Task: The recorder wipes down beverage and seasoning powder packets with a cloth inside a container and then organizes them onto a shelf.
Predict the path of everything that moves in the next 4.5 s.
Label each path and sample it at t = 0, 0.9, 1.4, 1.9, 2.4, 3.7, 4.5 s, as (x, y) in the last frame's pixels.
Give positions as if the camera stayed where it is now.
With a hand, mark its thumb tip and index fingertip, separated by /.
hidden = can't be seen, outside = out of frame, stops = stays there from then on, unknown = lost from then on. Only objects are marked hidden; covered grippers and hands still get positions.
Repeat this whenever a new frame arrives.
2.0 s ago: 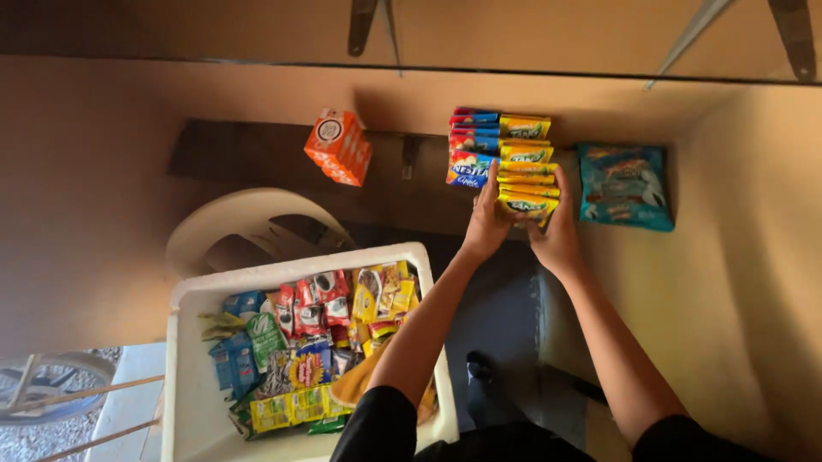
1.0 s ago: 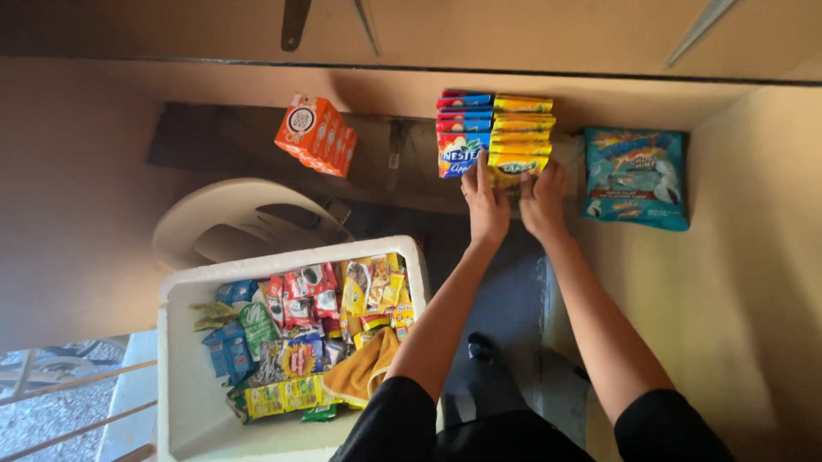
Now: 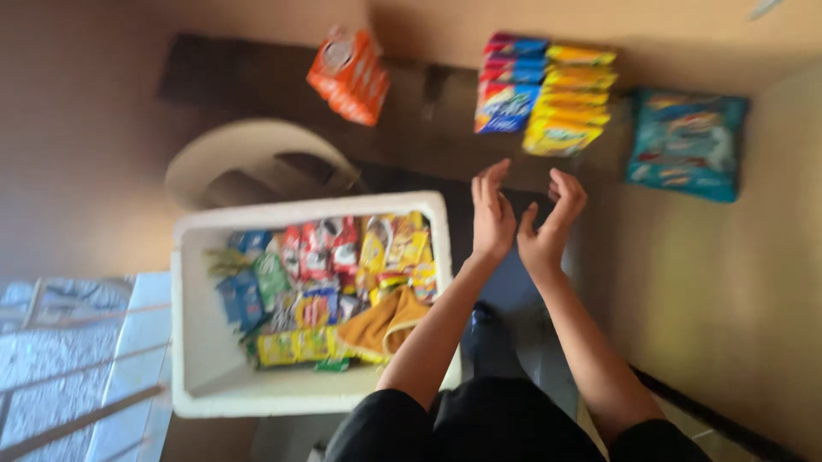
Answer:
orange cloth: (383, 323) (485, 318) (482, 327) (439, 333) (430, 345) (380, 374) (318, 392)
strip of yellow Magic Sarap sachets: (299, 346) (299, 346) (394, 325) (351, 340) (362, 355) (352, 362) (290, 345)
left hand: (498, 202)/(505, 161) (391, 317)/(393, 287) (364, 312)/(377, 300) (370, 319)/(369, 307) (386, 351)/(388, 315) (379, 319)/(392, 307) (304, 304)/(340, 292)
right hand: (536, 203)/(560, 168) (528, 293)/(534, 298) (519, 328)/(527, 311) (487, 317)/(490, 301) (470, 322)/(480, 302) (392, 365)/(390, 327) (357, 388)/(338, 362)

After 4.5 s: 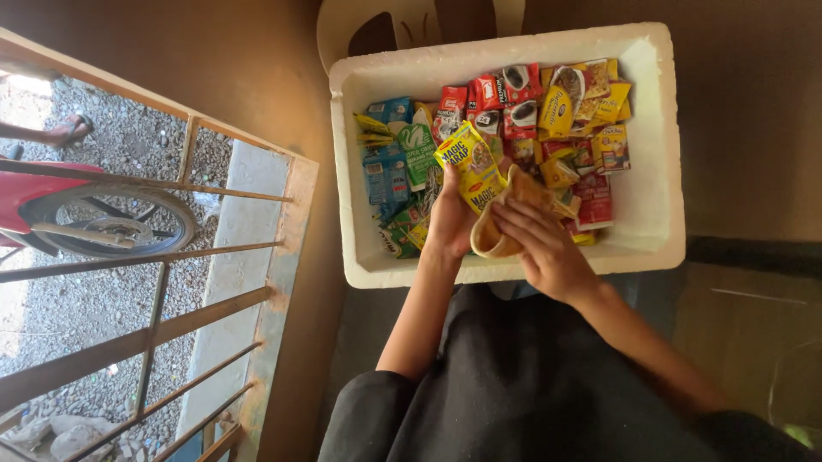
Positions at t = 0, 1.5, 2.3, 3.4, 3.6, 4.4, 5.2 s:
orange cloth: (511, 213) (557, 195) (523, 188) (578, 214) (603, 193) (580, 182) (572, 175)
strip of yellow Magic Sarap sachets: (473, 169) (519, 217) (493, 164) (512, 201) (511, 166) (521, 192) (527, 170)
left hand: (448, 163)/(491, 150) (488, 165)/(535, 175) (480, 168)/(514, 158) (485, 151)/(491, 138) (512, 166)/(495, 133) (489, 163)/(516, 150) (506, 171)/(555, 158)
right hand: (513, 245)/(498, 212) (528, 218)/(527, 206) (504, 208)/(510, 169) (570, 220)/(562, 213) (656, 168)/(618, 153) (541, 200)/(540, 185) (522, 215)/(542, 153)

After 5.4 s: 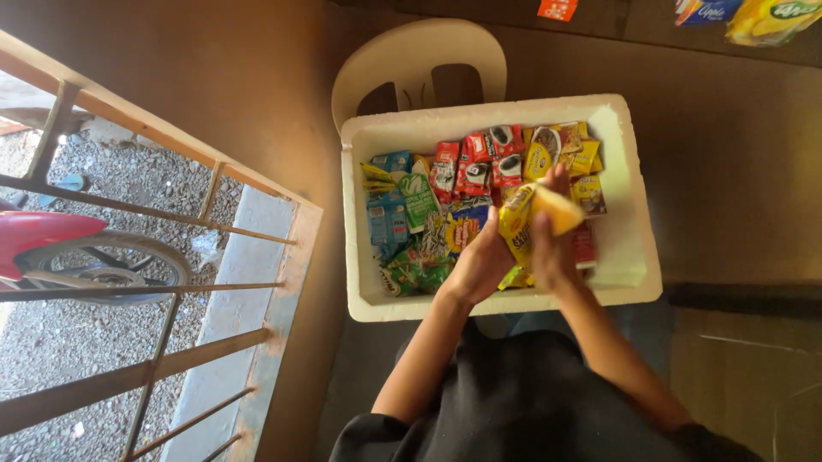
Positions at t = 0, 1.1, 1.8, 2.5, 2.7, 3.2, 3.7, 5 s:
orange cloth: (556, 209) (574, 234) (535, 233) (564, 233) (561, 219) (564, 216) (573, 180) (580, 220)
strip of yellow Magic Sarap sachets: (516, 225) (480, 228) (492, 224) (473, 211) (499, 183) (500, 216) (529, 229) (547, 208)
left hand: (492, 209)/(533, 198) (473, 206)/(471, 178) (479, 207)/(505, 203) (467, 200)/(451, 175) (493, 197)/(495, 174) (494, 217)/(496, 188) (519, 252)/(529, 210) (516, 211)/(506, 176)
right hand: (538, 222)/(554, 174) (601, 218)/(581, 208) (548, 213)/(527, 200) (587, 203)/(565, 201) (585, 213)/(558, 185) (620, 182)/(582, 172) (566, 179)/(560, 148) (554, 209)/(550, 187)

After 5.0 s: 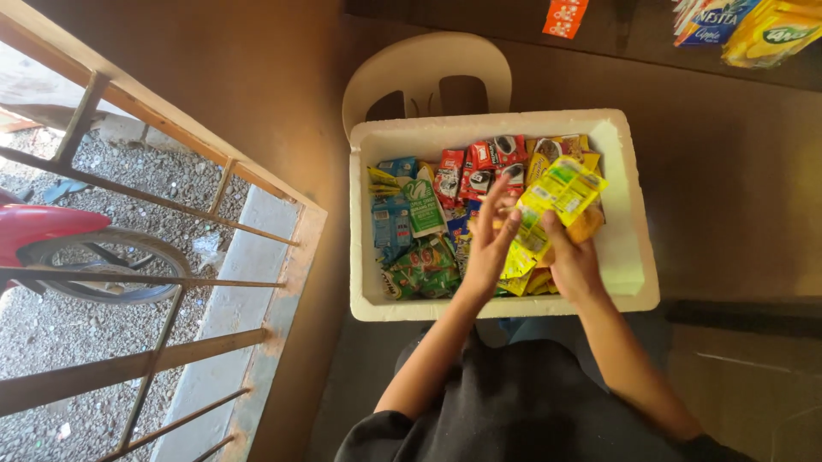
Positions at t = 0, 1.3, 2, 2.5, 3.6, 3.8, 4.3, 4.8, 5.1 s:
orange cloth: (581, 226) (547, 198) (549, 219) (558, 208) (563, 220) (585, 220) (561, 199) (545, 212) (554, 218)
strip of yellow Magic Sarap sachets: (548, 213) (494, 223) (491, 200) (496, 218) (521, 241) (521, 239) (525, 224) (505, 228) (483, 225)
left hand: (519, 214)/(510, 180) (445, 185)/(456, 154) (422, 172)/(437, 139) (467, 178)/(491, 155) (471, 201)/(535, 200) (500, 198)/(511, 177) (487, 198)/(535, 183) (457, 190)/(512, 190) (454, 192)/(472, 174)
right hand: (556, 214)/(552, 193) (576, 173)/(564, 145) (564, 197)/(532, 188) (541, 206)/(535, 198) (532, 230)/(535, 207) (585, 196)/(573, 191) (570, 182)/(545, 169) (517, 221)/(525, 200) (565, 197)/(550, 194)

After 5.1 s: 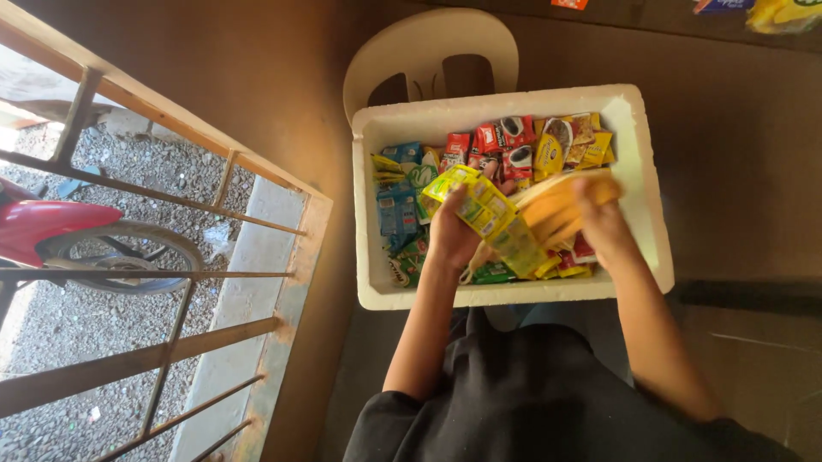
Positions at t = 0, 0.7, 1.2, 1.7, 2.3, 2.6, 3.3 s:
orange cloth: (563, 207) (540, 194) (563, 191) (532, 201) (553, 215) (540, 203) (530, 203)
strip of yellow Magic Sarap sachets: (489, 216) (507, 214) (516, 221) (472, 223) (499, 223) (500, 239) (496, 232)
left hand: (459, 183)/(478, 164) (464, 182)/(510, 179) (506, 197)/(536, 196) (490, 195)/(519, 186) (477, 186)/(506, 176) (471, 201)/(501, 178) (450, 196)/(486, 171)
right hand: (574, 186)/(558, 183) (573, 176)/(526, 180) (525, 213)/(538, 194) (498, 235)/(502, 200) (552, 218)/(534, 180) (525, 219)/(528, 189) (552, 199)/(535, 192)

